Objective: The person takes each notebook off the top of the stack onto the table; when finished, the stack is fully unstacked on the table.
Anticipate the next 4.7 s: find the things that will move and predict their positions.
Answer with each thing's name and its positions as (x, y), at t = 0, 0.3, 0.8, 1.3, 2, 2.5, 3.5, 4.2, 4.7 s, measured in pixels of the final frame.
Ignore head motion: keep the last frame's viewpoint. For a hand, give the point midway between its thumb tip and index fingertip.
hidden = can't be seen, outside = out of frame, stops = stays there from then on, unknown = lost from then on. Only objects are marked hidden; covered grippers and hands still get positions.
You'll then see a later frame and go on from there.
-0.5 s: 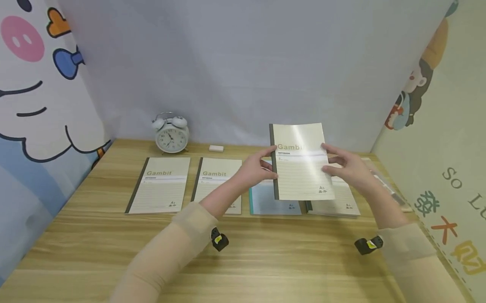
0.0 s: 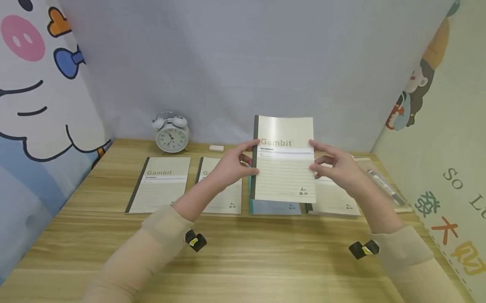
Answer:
cream Gambit notebook: (283, 159) (271, 157) (247, 162) (219, 183) (176, 224) (166, 238) (135, 259) stops
left hand: (256, 155) (244, 153) (220, 153) (194, 167) (163, 191) (154, 204) (130, 228) (130, 229) (145, 214)
right hand: (302, 153) (293, 153) (273, 157) (245, 174) (206, 209) (192, 220) (165, 242) (165, 241) (181, 226)

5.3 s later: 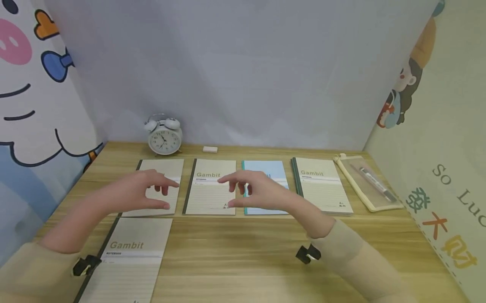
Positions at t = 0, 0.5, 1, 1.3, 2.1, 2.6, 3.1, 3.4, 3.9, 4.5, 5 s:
cream Gambit notebook: (323, 183) (323, 183) (323, 183) (323, 183) (323, 183) (323, 183) (322, 184) (322, 184) (323, 182) (323, 179) (317, 176)
left hand: (176, 195) (220, 185) (265, 175) (281, 174) (299, 185) (300, 185) (299, 186) (299, 185) (299, 182) (294, 177) (289, 172)
right hand: (222, 191) (272, 175) (313, 166) (320, 164) (326, 171) (326, 179) (324, 181) (324, 180) (327, 176) (328, 172) (325, 169)

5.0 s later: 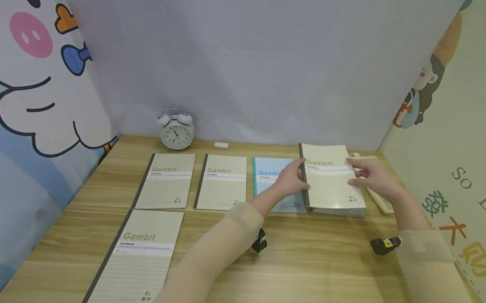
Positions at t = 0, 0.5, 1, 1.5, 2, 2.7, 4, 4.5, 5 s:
cream Gambit notebook: (331, 175) (323, 170) (314, 163) (299, 160) (281, 166) (253, 191) (214, 248) (210, 256) (210, 256)
left hand: (300, 170) (293, 166) (284, 159) (269, 153) (251, 158) (228, 179) (199, 221) (197, 229) (200, 221)
right hand: (338, 168) (332, 162) (325, 157) (313, 154) (297, 162) (271, 184) (235, 229) (233, 235) (236, 230)

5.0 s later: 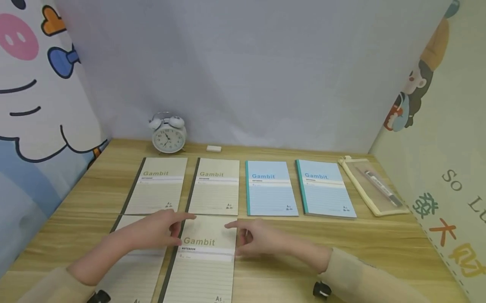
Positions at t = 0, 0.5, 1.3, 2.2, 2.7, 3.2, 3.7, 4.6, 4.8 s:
left hand: (191, 226) (214, 200) (252, 171) (298, 173) (298, 180) (300, 187) stops
right hand: (228, 235) (252, 208) (306, 176) (327, 172) (328, 177) (329, 185) (329, 186) (333, 181) (334, 180)

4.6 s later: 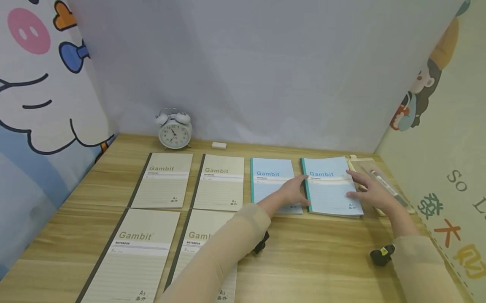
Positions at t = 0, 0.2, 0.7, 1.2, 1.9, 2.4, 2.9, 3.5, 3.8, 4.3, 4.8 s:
blue Gambit notebook: (331, 185) (331, 184) (333, 183) (323, 192) (324, 190) (326, 187) (322, 180) (313, 180) (307, 186) (297, 217) (287, 250)
right hand: (337, 180) (338, 178) (339, 176) (334, 182) (331, 184) (331, 178) (330, 169) (321, 167) (315, 172) (304, 191) (294, 213)

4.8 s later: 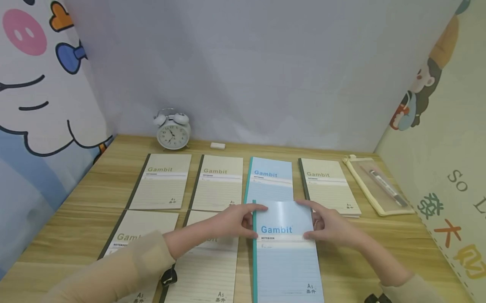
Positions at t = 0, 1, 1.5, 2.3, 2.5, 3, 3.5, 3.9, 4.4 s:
blue Gambit notebook: (286, 252) (280, 263) stops
cream Gambit notebook: (328, 185) (328, 185) (328, 185) (328, 185) (328, 185) (328, 185) (330, 186) (335, 183) (338, 179)
left hand: (259, 218) (256, 227) (269, 195) (297, 183) (299, 185) (303, 187) (305, 186) (309, 182) (314, 177)
right hand: (293, 214) (288, 229) (308, 201) (328, 179) (328, 181) (328, 181) (330, 179) (337, 173) (339, 171)

